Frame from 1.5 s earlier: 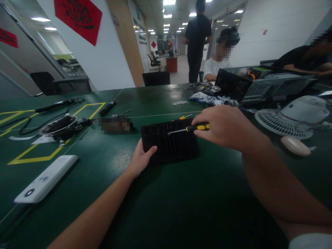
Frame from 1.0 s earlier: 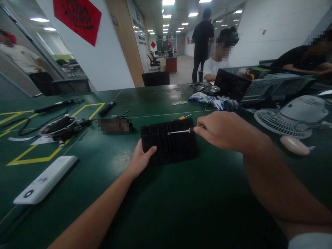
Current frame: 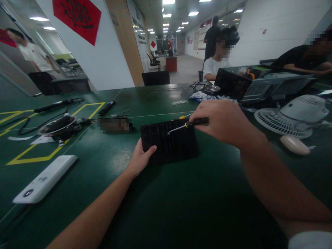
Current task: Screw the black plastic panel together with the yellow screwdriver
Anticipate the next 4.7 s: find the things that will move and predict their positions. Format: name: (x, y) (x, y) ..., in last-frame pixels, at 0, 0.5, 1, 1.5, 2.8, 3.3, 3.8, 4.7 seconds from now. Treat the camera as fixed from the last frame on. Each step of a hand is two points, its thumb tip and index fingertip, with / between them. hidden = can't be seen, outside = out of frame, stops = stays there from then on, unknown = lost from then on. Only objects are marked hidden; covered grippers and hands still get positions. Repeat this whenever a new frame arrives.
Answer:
right hand: (197, 123)/(191, 123) (197, 123)/(191, 124) (199, 125)/(193, 124) (197, 125)/(192, 123) (195, 127)/(194, 125) (195, 129)/(193, 126) (197, 130)/(194, 128) (198, 124)/(195, 122)

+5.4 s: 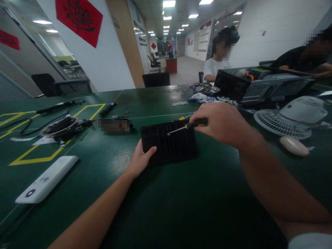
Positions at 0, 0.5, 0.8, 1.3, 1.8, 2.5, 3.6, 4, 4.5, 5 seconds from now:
long yellow and black screwdriver: (190, 125) (191, 126) (190, 128) (193, 128) (189, 126) (187, 126) (202, 120) (222, 130) (241, 122) (241, 122)
small silver screw: (169, 134) (169, 134) (169, 134) (169, 134) (169, 134) (169, 134) (169, 134) (169, 134) (169, 134) (177, 131)
left hand: (156, 146)/(151, 137) (156, 146)/(152, 137) (156, 146)/(151, 137) (156, 146)/(152, 137) (157, 146)/(152, 137) (157, 146)/(152, 137) (156, 147)/(152, 137) (156, 147)/(153, 138) (148, 143)/(147, 136) (158, 147)/(159, 140)
right hand: (197, 125)/(191, 124) (197, 127)/(192, 124) (194, 128)/(193, 126) (202, 130)/(198, 124) (197, 124)/(191, 124) (196, 120)/(189, 127) (206, 122)/(206, 118) (221, 131)/(224, 133) (207, 137)/(209, 128) (193, 148)/(191, 138)

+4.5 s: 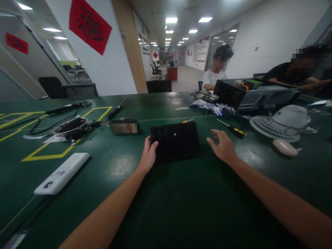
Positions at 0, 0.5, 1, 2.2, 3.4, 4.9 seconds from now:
black plastic panel: (175, 142) (179, 140) (204, 128) (247, 114) (168, 127) (180, 162)
small black plastic block: hidden hidden hidden (220, 124) (220, 124) (209, 130)
small silver screw: (175, 134) (182, 132) hidden hidden hidden hidden
left hand: (156, 142)/(155, 136) (166, 146)/(166, 140) (199, 138)/(193, 136) (176, 147)/(174, 146) (187, 146)/(174, 130) (159, 162)/(171, 154)
right hand: (209, 138)/(211, 131) (197, 148)/(195, 139) (199, 150)/(204, 132) (243, 125)/(245, 125) (172, 144)/(168, 132) (211, 123)/(208, 132)

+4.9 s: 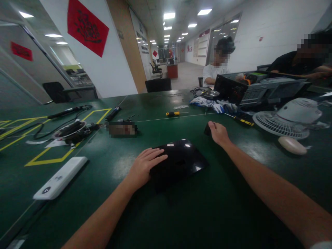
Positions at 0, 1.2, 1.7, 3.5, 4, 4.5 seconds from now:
black plastic panel: (177, 164) (174, 164) (174, 165) (181, 154) (179, 159) (175, 159)
small black plastic block: (208, 129) (181, 141) (176, 148) hidden hidden hidden
left hand: (155, 165)/(167, 156) (151, 161)/(163, 152) (153, 162)/(164, 152) (162, 165)/(163, 149) (163, 168)/(162, 156) (145, 141)/(152, 142)
right hand: (210, 122)/(208, 130) (186, 145)/(176, 130) (180, 156)/(166, 151) (181, 142)/(179, 140) unknown

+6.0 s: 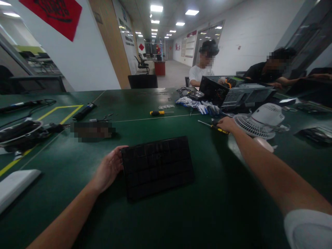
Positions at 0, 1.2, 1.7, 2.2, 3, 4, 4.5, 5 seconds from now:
long yellow and black screwdriver: (215, 127) (189, 133) (184, 134) (174, 137) (167, 143) stops
left hand: (118, 148)/(127, 149) (120, 152)/(131, 151) (119, 151)/(130, 151) (121, 152)/(131, 151) (123, 153)/(133, 151) (121, 153)/(133, 152) (120, 154)/(134, 153) (120, 155)/(135, 151)
right hand: (213, 123)/(215, 119) (192, 124)/(192, 128) (189, 125)/(188, 134) (172, 133)/(175, 132) (166, 130)/(170, 133) (177, 143)/(174, 141) (161, 163)/(159, 163) (160, 161)/(158, 160)

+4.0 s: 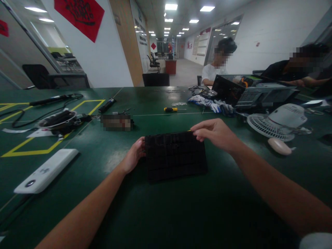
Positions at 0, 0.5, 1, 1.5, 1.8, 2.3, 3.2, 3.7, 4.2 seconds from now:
black plastic panel: (176, 156) (176, 156) (175, 156) (175, 156) (176, 155) (176, 154) (175, 139) stops
long yellow and black screwdriver: (191, 130) (191, 130) (191, 130) (191, 130) (191, 130) (185, 130) (218, 103) (209, 108) (197, 118)
small silver screw: hidden (177, 147) (175, 147) (174, 130) stops
left hand: (143, 139)/(151, 141) (143, 140)/(152, 141) (142, 141)/(153, 140) (146, 145)/(154, 139) (154, 153)/(155, 141) (158, 156)/(155, 143) (166, 141)/(160, 133) stops
right hand: (193, 133)/(191, 132) (177, 151)/(176, 150) (176, 150)/(174, 148) (180, 141)/(178, 141) (201, 112)/(199, 110) (183, 135)/(182, 132) (210, 103)/(210, 100) (213, 117)/(207, 113) (200, 124)/(197, 125)

